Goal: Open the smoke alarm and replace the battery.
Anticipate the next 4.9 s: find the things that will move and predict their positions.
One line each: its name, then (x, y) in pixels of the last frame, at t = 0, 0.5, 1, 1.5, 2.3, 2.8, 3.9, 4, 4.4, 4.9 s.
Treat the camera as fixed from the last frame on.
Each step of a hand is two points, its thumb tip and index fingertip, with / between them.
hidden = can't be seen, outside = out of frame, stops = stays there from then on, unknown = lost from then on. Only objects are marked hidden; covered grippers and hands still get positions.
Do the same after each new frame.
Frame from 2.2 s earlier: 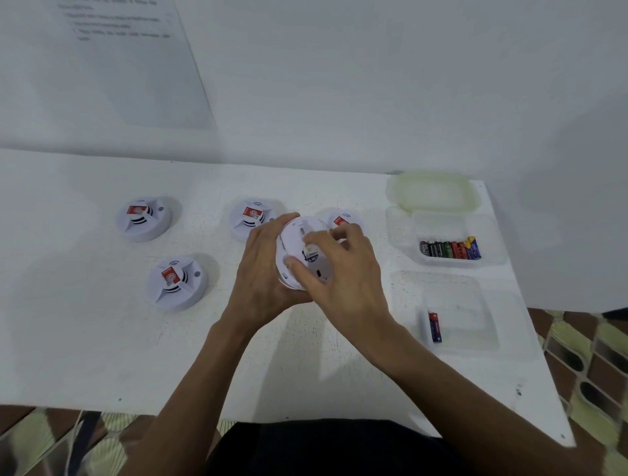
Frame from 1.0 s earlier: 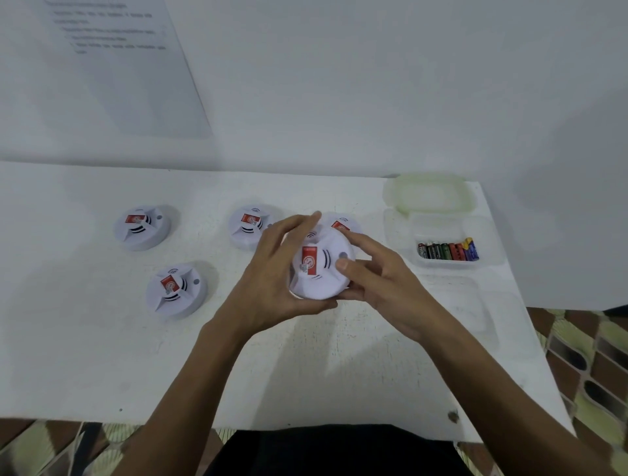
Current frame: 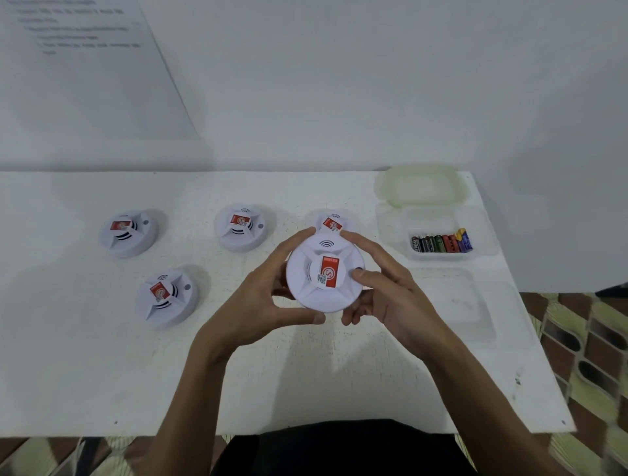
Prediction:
white round smoke alarm: (326, 272) (320, 269) (320, 271) (320, 271) (321, 278) (322, 279) (321, 280) (321, 280) (321, 282) (318, 288)
left hand: (327, 311)/(315, 231) (323, 307)/(310, 229) (322, 309)/(310, 231) (321, 310)/(310, 230) (321, 311)/(309, 237) (321, 313)/(311, 238) (321, 315)/(311, 241) (321, 315)/(311, 241) (321, 315)/(311, 242) (320, 322)/(310, 248)
right hand: (352, 273)/(341, 236) (348, 271)/(336, 234) (348, 272)/(336, 236) (332, 315)/(335, 232) (330, 316)/(335, 239) (330, 317)/(335, 241) (331, 318)/(336, 243) (330, 318)/(335, 243) (329, 319)/(335, 245) (322, 326)/(334, 248)

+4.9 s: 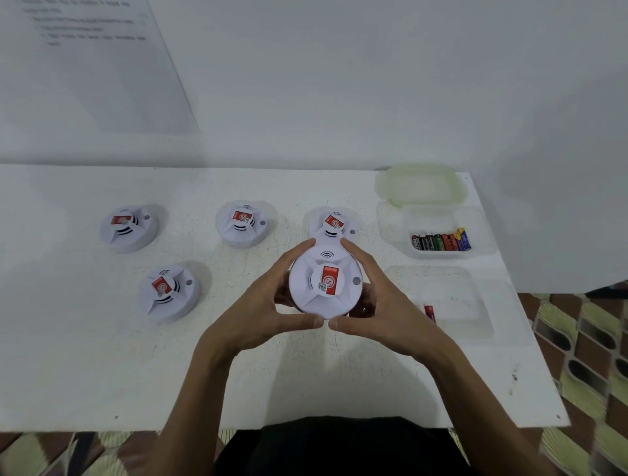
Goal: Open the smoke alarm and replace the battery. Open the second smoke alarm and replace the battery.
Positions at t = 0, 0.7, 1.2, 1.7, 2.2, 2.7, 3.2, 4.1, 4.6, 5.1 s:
white round smoke alarm: (326, 281) (289, 295) (286, 297) (284, 295) (293, 308) stops
white round smoke alarm: (168, 292) (168, 292) (168, 292) (168, 292) (168, 292) (172, 293) (240, 283) (313, 269) (316, 267) (319, 266)
white plastic back plate: hidden hidden hidden hidden hidden hidden hidden (318, 266) (325, 265) (335, 264)
left hand: (326, 315)/(316, 242) (288, 328)/(274, 264) (283, 326)/(268, 272) (278, 322)/(258, 272) (187, 324)/(160, 264) (187, 325)/(166, 262) (261, 321)/(240, 241) (327, 296)/(315, 228) (341, 289)/(328, 227) (331, 305)/(322, 224)
right hand: (327, 319)/(339, 242) (291, 326)/(301, 268) (285, 328)/(298, 271) (287, 322)/(299, 262) (196, 290)/(193, 271) (198, 290)/(193, 273) (266, 276)/(260, 264) (305, 286)/(332, 238) (304, 299)/(326, 235) (310, 287)/(341, 248)

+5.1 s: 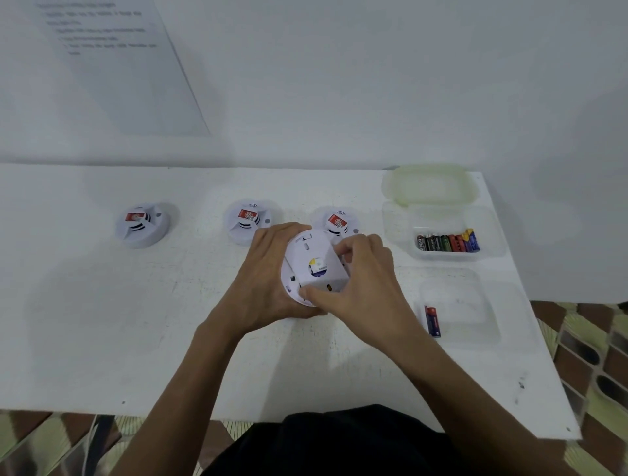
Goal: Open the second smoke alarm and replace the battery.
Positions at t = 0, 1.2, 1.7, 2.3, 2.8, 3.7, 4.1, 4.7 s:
white round smoke alarm: (312, 267) (295, 262) (295, 263) (304, 261) (308, 260) (311, 263) (317, 266) (318, 268)
white plastic back plate: (318, 265) (351, 275) (346, 291) (361, 296) stops
blue and yellow battery: hidden (301, 281) (302, 281) (312, 280) (315, 278) (417, 280) (444, 326) (445, 328)
blue and yellow battery: hidden (298, 271) (299, 272) (309, 270) (313, 268) (314, 271) (321, 274) (321, 275)
left hand: (324, 306)/(316, 224) (309, 292)/(286, 228) (308, 292)/(286, 227) (320, 283)/(296, 225) (326, 284)/(300, 223) (327, 292)/(298, 229) (332, 293)/(306, 234) (332, 296)/(306, 234)
right hand: (302, 287)/(335, 249) (367, 297)/(371, 301) (347, 288)/(344, 281) (317, 277)/(327, 272) (322, 272)/(331, 267) (425, 276)/(430, 271) (446, 317)/(446, 317) (396, 277)/(391, 275)

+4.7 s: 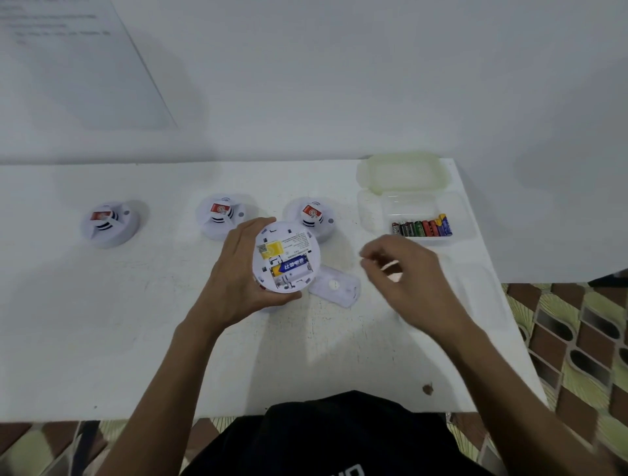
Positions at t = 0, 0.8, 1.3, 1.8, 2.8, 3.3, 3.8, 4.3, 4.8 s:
white round smoke alarm: (286, 256) (275, 269) (278, 266) (294, 275) (396, 271) (397, 256) (386, 245) (389, 241) (406, 232)
blue and yellow battery: (290, 264) (294, 276) (293, 275) (311, 282) (434, 312) stops
black battery: (396, 229) (396, 229) (396, 229) (396, 229) (396, 229) (396, 229) (397, 227) (412, 212) (414, 234)
left hand: (302, 284)/(276, 224) (306, 287)/(287, 229) (305, 303)/(287, 226) (309, 300)/(300, 236) (417, 305)/(384, 232) (421, 290)/(385, 220) (408, 277)/(374, 211) (411, 272)/(377, 208) (425, 259)/(399, 192)
right hand: (366, 262)/(360, 260) (286, 281)/(279, 280) (299, 274)/(281, 273) (310, 289)/(292, 282) (430, 302)/(440, 303) (446, 244)/(447, 251) (398, 234)/(395, 220) (416, 211)/(423, 202) (417, 232)/(406, 225)

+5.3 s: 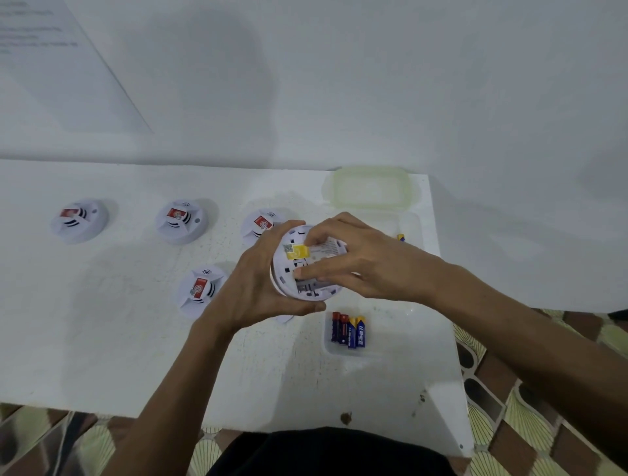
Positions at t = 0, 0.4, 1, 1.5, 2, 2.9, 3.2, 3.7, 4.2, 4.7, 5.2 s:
white round smoke alarm: (307, 262) (305, 254) (302, 259) (300, 253) (295, 248) (291, 244) (274, 248) (179, 262) (144, 277) (132, 272) (113, 259)
white plastic back plate: (284, 318) (284, 318) (284, 318) (284, 318) (284, 318) (284, 318) (284, 318) (284, 318) (269, 295) (192, 259) (150, 257)
black battery: (310, 271) (310, 263) (305, 268) (305, 261) (302, 257) (296, 253) (285, 255) (189, 270) (153, 284) (141, 280) hidden
black battery: (357, 249) (357, 249) (360, 240) (346, 226) (315, 261) (301, 263) (291, 265) (192, 279) (155, 294) (142, 289) hidden
left hand: (310, 286)/(303, 229) (318, 279)/(297, 212) (315, 294)/(296, 226) (318, 288)/(298, 214) (319, 280)/(294, 214) (312, 273)/(275, 202) (291, 276)/(259, 207) (206, 292)/(182, 229) (164, 309)/(149, 244) (152, 302)/(145, 245) (121, 277)/(110, 225)
right hand: (320, 270)/(298, 271) (353, 218)/(337, 213) (353, 253)/(356, 237) (353, 222)/(360, 213) (324, 258)/(329, 253) (316, 273)/(315, 238) (284, 287)/(274, 251) (255, 270)/(250, 245) (257, 308)/(277, 284) (165, 272)/(184, 271) (110, 276)/(142, 244)

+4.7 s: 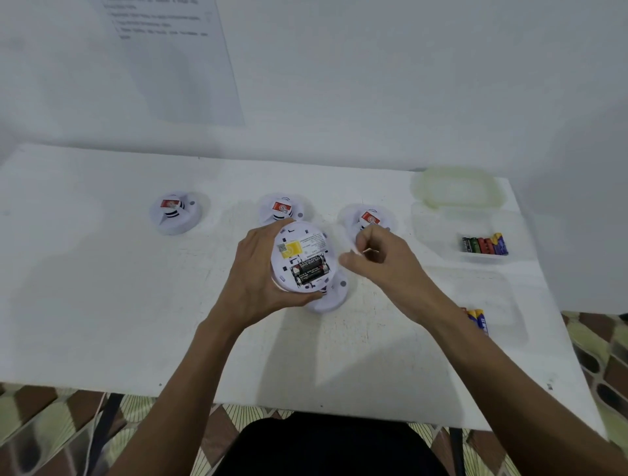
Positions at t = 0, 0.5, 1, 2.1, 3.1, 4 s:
white round smoke alarm: (304, 257) (298, 243) (301, 240) (321, 239) (330, 246) (331, 246)
white plastic back plate: (355, 245) (310, 244) (307, 242) hidden hidden hidden
left hand: (331, 286)/(311, 231) (307, 261)/(295, 209) (311, 255)/(296, 202) (344, 269)/(323, 195) (338, 272)/(320, 212) (333, 255)/(318, 217)
right hand: (339, 257)/(362, 256) (289, 260)/(306, 231) (291, 249)/(299, 227) (331, 239)/(328, 200) (356, 247)/(346, 211) (353, 252)/(348, 208)

